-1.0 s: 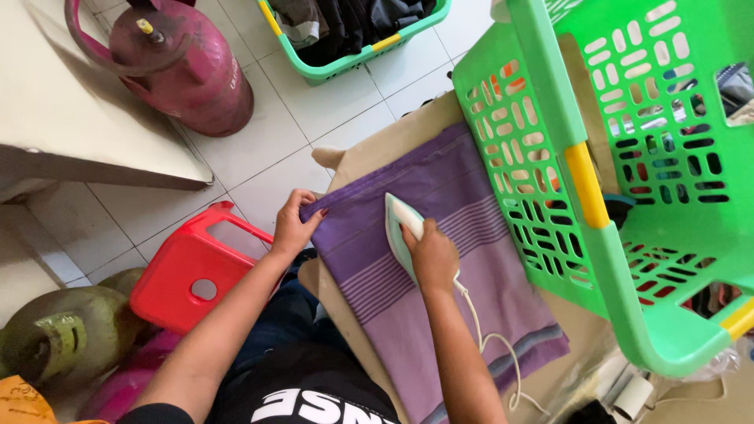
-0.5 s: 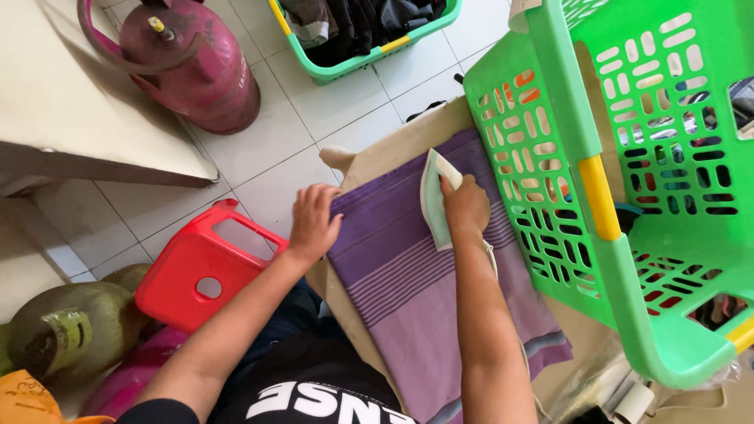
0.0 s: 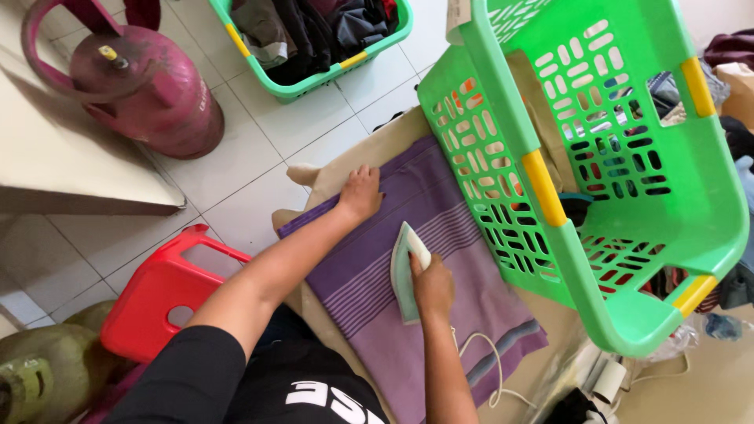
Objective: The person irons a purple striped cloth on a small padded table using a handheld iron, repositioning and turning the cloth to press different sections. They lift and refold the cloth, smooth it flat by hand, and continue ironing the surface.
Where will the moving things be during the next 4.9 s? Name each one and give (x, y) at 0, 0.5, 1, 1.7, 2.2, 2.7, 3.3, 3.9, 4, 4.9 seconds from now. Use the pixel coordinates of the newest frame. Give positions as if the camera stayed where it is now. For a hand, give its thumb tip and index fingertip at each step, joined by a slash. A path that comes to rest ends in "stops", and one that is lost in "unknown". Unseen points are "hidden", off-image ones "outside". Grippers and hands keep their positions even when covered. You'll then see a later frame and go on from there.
white and mint green iron: (409, 270) (412, 243) (413, 210) (412, 216) (412, 201) (406, 202) (380, 220) (358, 239) (357, 238) (360, 208)
left hand: (382, 195)/(374, 176) (380, 183)/(380, 180) (370, 200)/(372, 193) (376, 198)/(374, 186) (368, 194)/(359, 182) (337, 206)/(331, 202) (304, 225)/(300, 224) (298, 220)/(300, 220) (298, 221)/(298, 225) (306, 222)/(298, 225)
right hand: (412, 252)/(430, 263) (415, 225)/(431, 236) (414, 190)/(433, 201) (414, 196)/(433, 205) (413, 180)/(431, 188) (404, 181)/(423, 190) (375, 201)/(395, 208) (350, 221)/(372, 225) (351, 222)/(372, 227) (355, 188)/(378, 193)

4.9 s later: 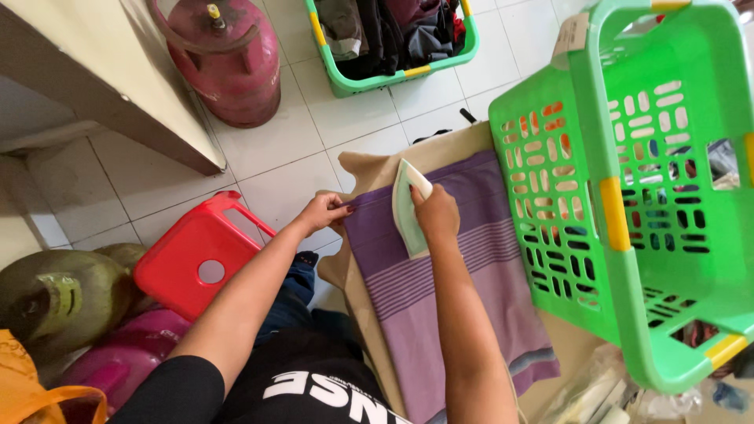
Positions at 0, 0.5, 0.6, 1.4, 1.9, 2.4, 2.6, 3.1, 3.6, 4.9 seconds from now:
white and mint green iron: (410, 206) (385, 270) (387, 284) (402, 334) (414, 378) (422, 387) (436, 352) (478, 357) (488, 369) (440, 383)
left hand: (355, 208)/(345, 210) (351, 199)/(345, 189) (354, 194)/(344, 184) (382, 243)/(394, 208) (407, 254)/(427, 221) (427, 287)/(448, 270) (425, 290)/(445, 273) (424, 289)/(445, 273) (422, 290)/(444, 273) (424, 280)/(440, 258)
right hand: (412, 186)/(430, 197) (389, 253)/(404, 260) (391, 267)/(406, 274) (415, 316)/(426, 326) (429, 366)/(436, 382) (428, 381)/(438, 394) (438, 341)/(448, 357) (493, 346)/(500, 364) (505, 360)/(510, 377) (457, 373)/(461, 392)

